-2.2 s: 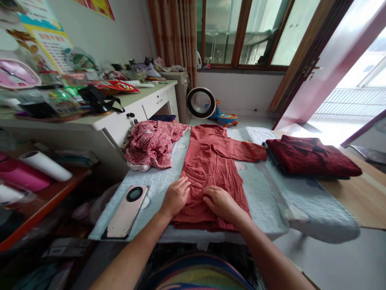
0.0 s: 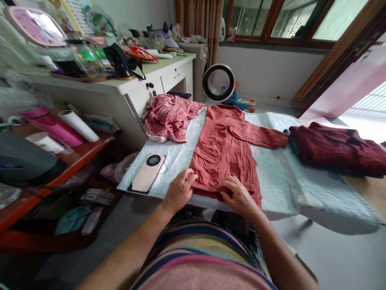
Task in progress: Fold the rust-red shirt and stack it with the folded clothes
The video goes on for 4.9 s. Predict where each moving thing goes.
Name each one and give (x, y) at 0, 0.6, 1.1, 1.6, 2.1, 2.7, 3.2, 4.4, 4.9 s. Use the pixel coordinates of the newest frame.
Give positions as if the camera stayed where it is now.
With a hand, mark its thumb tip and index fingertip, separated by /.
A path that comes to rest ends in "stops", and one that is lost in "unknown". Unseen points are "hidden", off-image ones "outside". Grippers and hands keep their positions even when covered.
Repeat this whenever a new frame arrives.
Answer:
left hand: (187, 187)/(198, 178) (185, 185)/(195, 181) (185, 187)/(190, 183) (186, 191)/(191, 179) (185, 188)/(190, 187) (209, 176)/(210, 164) (207, 184)/(209, 165) (201, 165)/(205, 155) (196, 164)/(202, 157)
right hand: (223, 191)/(217, 191) (224, 196)/(219, 189) (224, 194)/(219, 192) (224, 190)/(219, 188) (223, 191)/(220, 194) (218, 177)/(215, 170) (216, 176)/(214, 167) (205, 181)/(204, 167) (213, 173)/(211, 174)

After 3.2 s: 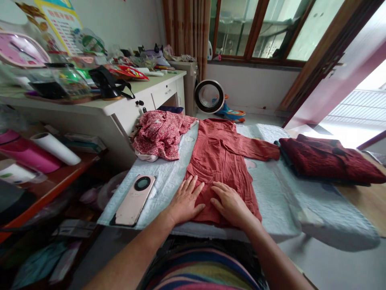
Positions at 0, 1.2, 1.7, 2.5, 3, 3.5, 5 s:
left hand: (202, 206)/(204, 184) (195, 184)/(199, 173) (190, 184)/(196, 176) (177, 202)/(194, 187) (188, 199)/(193, 185) (184, 204)/(194, 186) (183, 188)/(191, 177)
right hand: (212, 198)/(209, 187) (200, 205)/(199, 187) (208, 194)/(206, 195) (194, 204)/(192, 187) (192, 206)/(192, 187) (195, 201)/(191, 187) (199, 200)/(193, 183)

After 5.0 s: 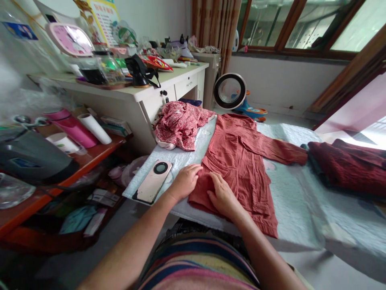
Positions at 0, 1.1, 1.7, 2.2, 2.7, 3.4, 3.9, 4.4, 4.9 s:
rust-red long-sleeved shirt: (235, 163) (235, 163) (235, 163) (233, 162) (234, 160) (238, 151) (237, 153) (235, 159) (236, 159)
left hand: (198, 178)/(206, 169) (223, 174)/(221, 161) (223, 151)/(224, 145) (222, 148)/(221, 140) (224, 136)/(222, 129) (228, 144)/(234, 137) (235, 143)/(239, 140) (229, 147)/(228, 149) (218, 164)/(214, 149)
right hand: (212, 192)/(207, 174) (230, 175)/(226, 164) (267, 155)/(264, 153) (287, 148)/(287, 145) (286, 149)/(288, 149) (262, 142)/(261, 144) (257, 143)/(256, 144) (230, 164)/(225, 155) (252, 164)/(248, 163)

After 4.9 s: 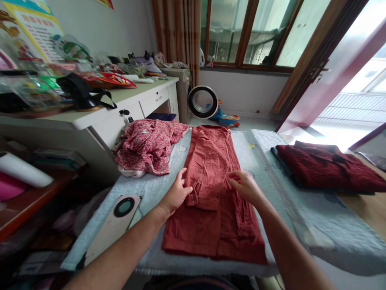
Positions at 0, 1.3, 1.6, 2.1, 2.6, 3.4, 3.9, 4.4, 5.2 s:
left hand: (194, 187)/(189, 169) (188, 195)/(189, 195) (210, 173)/(212, 166) (214, 182)/(214, 170) (214, 182)/(213, 171) (197, 217)/(208, 190) (191, 213)/(205, 193) (189, 210)/(203, 200) (189, 220)/(201, 214)
right hand: (230, 180)/(227, 178) (228, 180)/(225, 174) (228, 180)/(225, 175) (228, 179)/(226, 175) (226, 162)/(223, 160) (225, 165)/(221, 156) (224, 164)/(221, 155) stops

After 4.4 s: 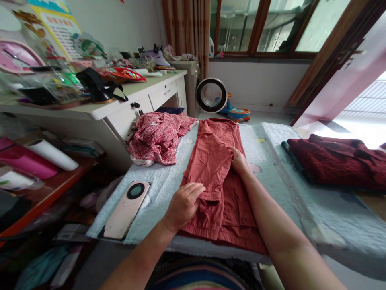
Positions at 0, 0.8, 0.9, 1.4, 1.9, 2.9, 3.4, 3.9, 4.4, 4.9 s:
left hand: (194, 198)/(207, 190) (193, 207)/(204, 202) (192, 207)/(203, 205) (200, 208)/(212, 203) (197, 207)/(210, 201) (217, 186)/(216, 177) (218, 190)/(218, 175) (217, 156)/(216, 151) (216, 151)/(213, 142) (210, 144)/(209, 141)
right hand: (228, 156)/(226, 148) (229, 155)/(226, 148) (228, 156)/(226, 149) (229, 154)/(226, 149) (229, 155)/(226, 149) (229, 155)/(226, 149) (229, 147)/(225, 146) stops

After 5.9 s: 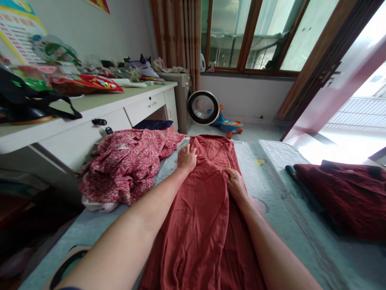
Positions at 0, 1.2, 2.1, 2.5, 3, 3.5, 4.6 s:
left hand: (195, 155)/(196, 151) (203, 160)/(201, 152) (202, 156)/(208, 156) (202, 152)/(203, 153) (206, 159)/(203, 150) (207, 154)/(201, 146) (211, 165)/(210, 158)
right hand: (224, 175)/(219, 173) (205, 183)/(205, 167) (221, 173)/(221, 167) (222, 176)/(220, 181) (210, 181)/(209, 167) (203, 187)/(206, 171) (205, 186)/(216, 172)

